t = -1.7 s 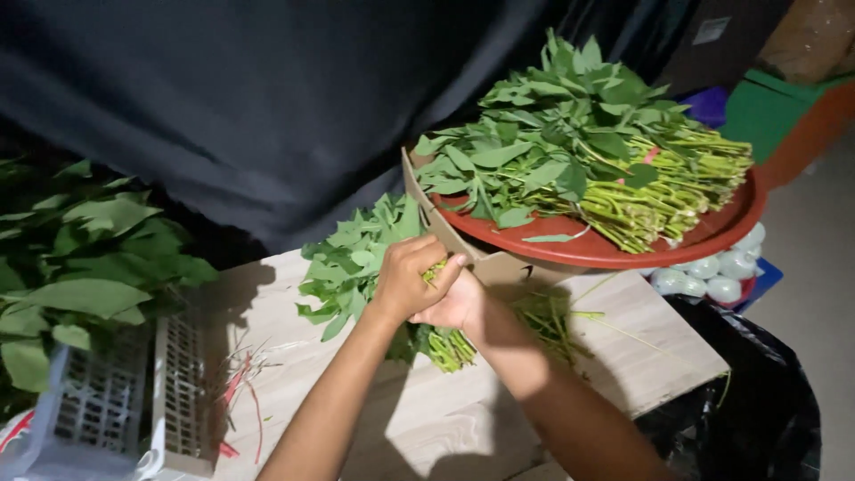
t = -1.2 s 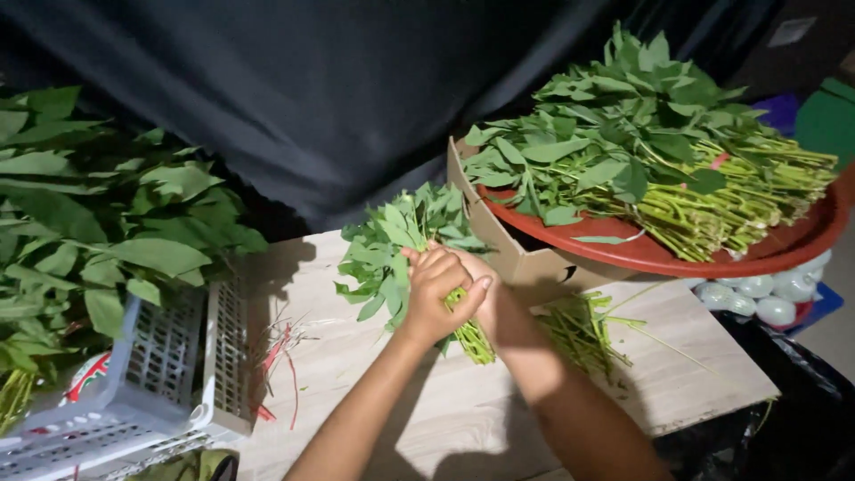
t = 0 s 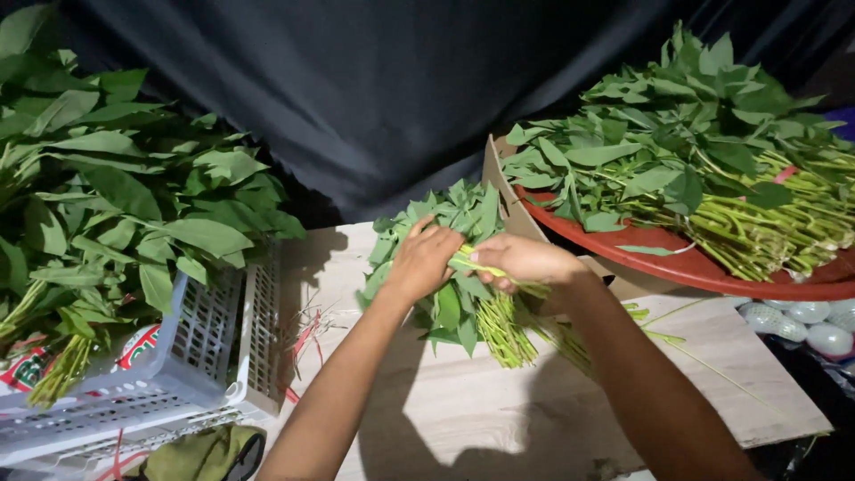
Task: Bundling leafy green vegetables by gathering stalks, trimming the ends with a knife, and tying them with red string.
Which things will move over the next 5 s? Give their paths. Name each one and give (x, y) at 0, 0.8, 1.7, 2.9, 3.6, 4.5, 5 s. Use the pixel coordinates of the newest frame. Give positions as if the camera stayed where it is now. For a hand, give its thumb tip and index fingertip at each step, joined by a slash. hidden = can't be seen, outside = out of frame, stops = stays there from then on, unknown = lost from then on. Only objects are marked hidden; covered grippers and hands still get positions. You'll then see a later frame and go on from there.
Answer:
small bunch of leafy green stalks: (452, 270) (457, 273) (499, 295) (505, 305) (463, 322) (482, 330) (488, 332)
thin pale tying string: hidden hidden hidden hidden hidden (375, 342) (385, 316)
left hand: (455, 270)/(458, 247) (472, 239)/(467, 238) (476, 160)/(467, 110) (448, 236)/(451, 223) (381, 242)/(381, 235) (393, 363)/(378, 345) (378, 317)/(385, 327)
right hand: (475, 256)/(463, 268) (519, 218)/(488, 209) (448, 250)/(461, 271) (437, 252)/(443, 259) (413, 278)/(414, 288) (441, 282)/(442, 303) (445, 287)/(441, 304)

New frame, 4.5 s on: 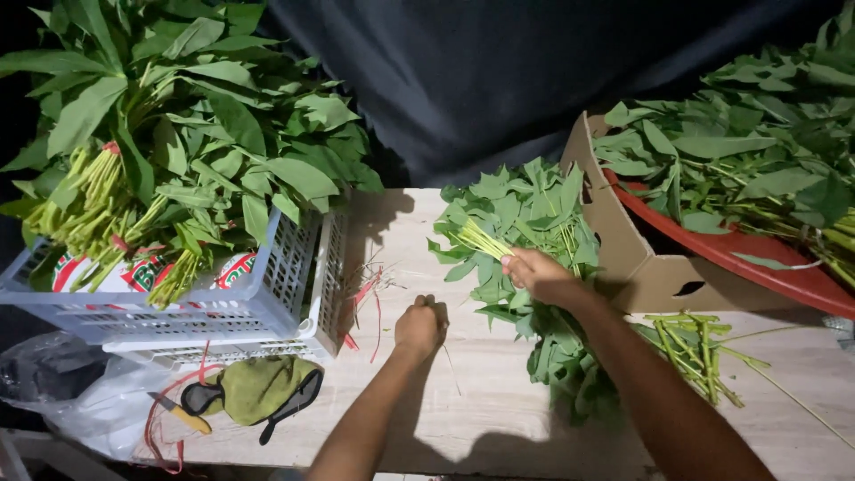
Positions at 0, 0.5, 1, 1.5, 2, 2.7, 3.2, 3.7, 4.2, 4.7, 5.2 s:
small bunch of leafy green stalks: (550, 314) (555, 317) (536, 325) (535, 320) (545, 324) (546, 329) (550, 328) (552, 331) (559, 325) stops
thin pale tying string: (430, 307) (445, 284) (471, 253) (519, 236) (525, 235) (507, 231) hidden hidden hidden hidden hidden
thin pale tying string: (452, 370) (452, 370) (452, 370) (452, 370) (452, 370) (452, 370) (452, 370) (452, 370) (452, 370) (452, 370) (439, 344)
left hand: (445, 331)/(432, 311) (438, 284)/(443, 295) (458, 242)/(469, 239) (518, 237)/(523, 236) (521, 237)/(525, 234) (488, 194)/(506, 200) (513, 205)/(498, 200) (468, 207)/(484, 223) (474, 228)/(479, 238) (447, 346)/(453, 342) (432, 342)/(432, 339)
right hand: (514, 259)/(511, 280) (516, 264)/(509, 281) (536, 228)/(524, 242) (533, 228)/(518, 247) (534, 234)/(522, 251) (519, 246)/(509, 265) (518, 244)/(517, 263) (505, 256)/(508, 274) (501, 272)/(509, 278) (509, 267)/(510, 281) (510, 268)/(511, 282)

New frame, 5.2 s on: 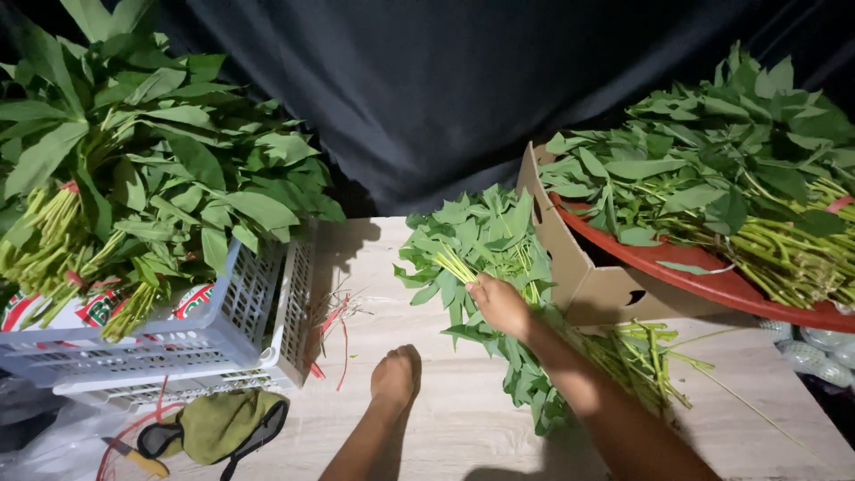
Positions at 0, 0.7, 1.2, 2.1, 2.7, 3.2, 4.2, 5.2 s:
small bunch of leafy green stalks: (518, 337) (500, 335) (502, 328) (506, 327) (514, 321) (519, 318) (526, 290) (529, 304)
thin pale tying string: (407, 363) (423, 247) (444, 261) (497, 230) (473, 250) (475, 250) (474, 260) (489, 233)
left hand: (403, 365)/(403, 361) (431, 226)/(434, 229) (436, 252)/(445, 251) (472, 245)/(474, 250) (468, 255)/(467, 262) (463, 261)/(462, 266) (466, 265)/(468, 259) (482, 240)/(481, 238)
right hand: (471, 285)/(473, 298) (493, 251)/(477, 256) (474, 263)/(467, 242) (475, 250)/(464, 247) (479, 247)/(469, 249) (485, 243)/(477, 250) (472, 286)/(468, 282) (493, 240)/(495, 242)

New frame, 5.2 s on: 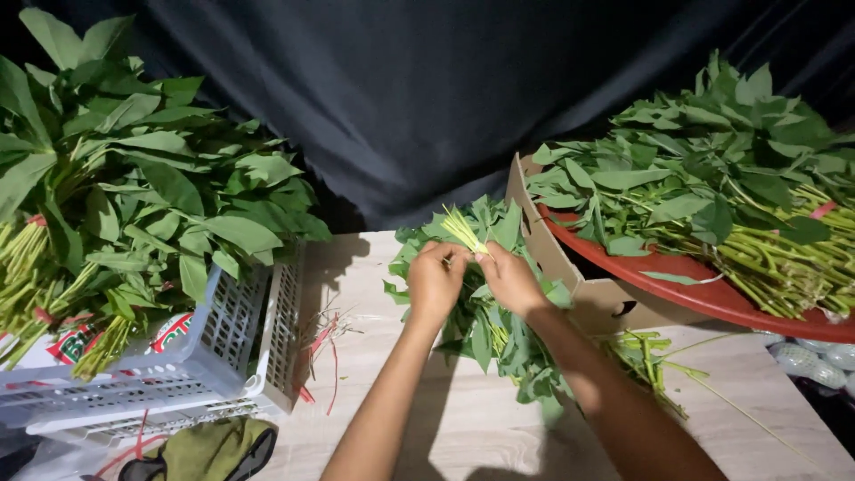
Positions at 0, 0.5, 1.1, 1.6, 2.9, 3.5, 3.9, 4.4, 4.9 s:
small bunch of leafy green stalks: (518, 321) (522, 339) (518, 345) (518, 347) (496, 369) (493, 364) (485, 364) stops
thin pale tying string: (472, 255) (467, 270) (462, 289) (458, 282) (459, 290) (462, 298) (467, 294) (462, 283) (456, 284)
left hand: (468, 256)/(467, 255) (467, 270)/(465, 274) (460, 288)/(462, 286) (460, 287)/(460, 280) (459, 296)/(449, 282) (455, 306)/(456, 303) (458, 292)/(462, 296) (448, 285)/(450, 288) (454, 289)/(457, 288)
right hand: (479, 256)/(482, 257) (467, 276)/(462, 273) (461, 296)/(458, 296) (458, 293)/(455, 291) (463, 293)/(460, 283) (471, 286)/(469, 284) (477, 278)/(475, 276) (467, 273)/(468, 271) (458, 283)/(456, 275)

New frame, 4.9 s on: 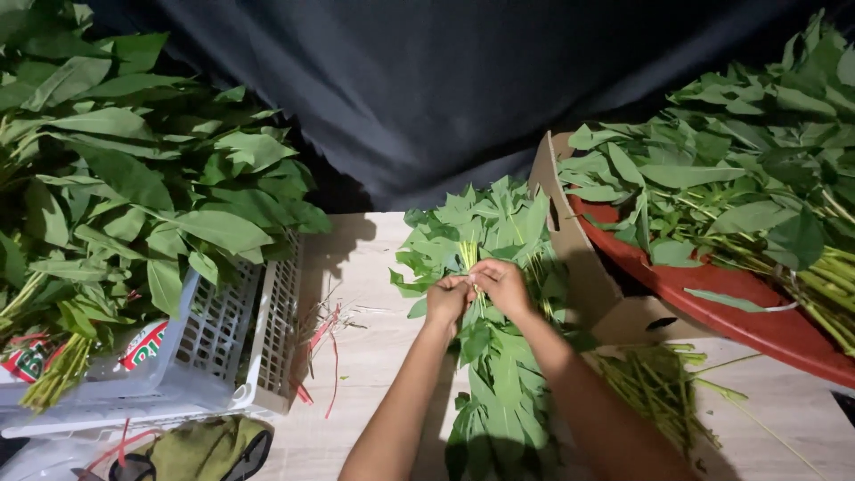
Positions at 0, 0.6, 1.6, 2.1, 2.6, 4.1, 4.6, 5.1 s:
small bunch of leafy green stalks: (497, 361) (494, 364) (490, 366) (492, 365) (491, 363) (463, 364) (483, 349) (480, 345)
thin pale tying string: (470, 278) (467, 285) (469, 285) (483, 285) (466, 289) (496, 299) stops
left hand: (467, 283)/(471, 281) (461, 288)/(466, 283) (458, 293)/(455, 277) (495, 298)/(466, 304) (460, 291)/(458, 295) (503, 308)/(500, 313) (481, 303)/(481, 277) (497, 297)/(505, 294)
right hand: (472, 277)/(470, 269) (470, 288)/(466, 276) (482, 273)/(479, 272) (492, 264)/(493, 259) (512, 262)/(509, 255) (491, 295)/(496, 302) (501, 291)/(498, 289) (503, 291)/(498, 287)

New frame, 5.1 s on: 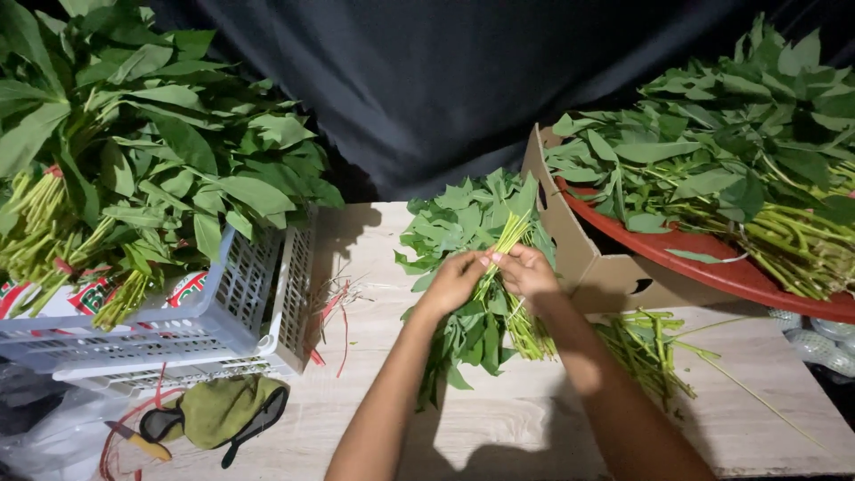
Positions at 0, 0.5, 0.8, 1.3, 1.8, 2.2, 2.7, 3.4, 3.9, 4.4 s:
small bunch of leafy green stalks: (474, 305) (463, 307) (463, 304) (456, 307) (471, 298) (473, 299) (477, 298) (479, 300) (474, 304) (472, 306)
thin pale tying string: (490, 263) (481, 262) (477, 266) (462, 263) (492, 261) (506, 248) (505, 253) (491, 258) (478, 260) (483, 267)
left hand: (488, 260)/(496, 259) (467, 259)/(472, 266) (478, 261)/(474, 260) (464, 259)/(460, 270) (486, 269)/(495, 279) (497, 271)/(500, 267) (480, 262)/(487, 250) (467, 274)/(467, 259) (471, 268)/(467, 258) (476, 275)/(481, 264)
right hand: (494, 257)/(490, 254) (496, 262)/(492, 261) (489, 266)/(487, 266) (520, 257)/(520, 254) (503, 254)/(497, 250) (491, 255)/(493, 256) (492, 258)/(493, 258) (492, 263)/(490, 266) (483, 262)/(482, 265) (483, 267)/(483, 269)

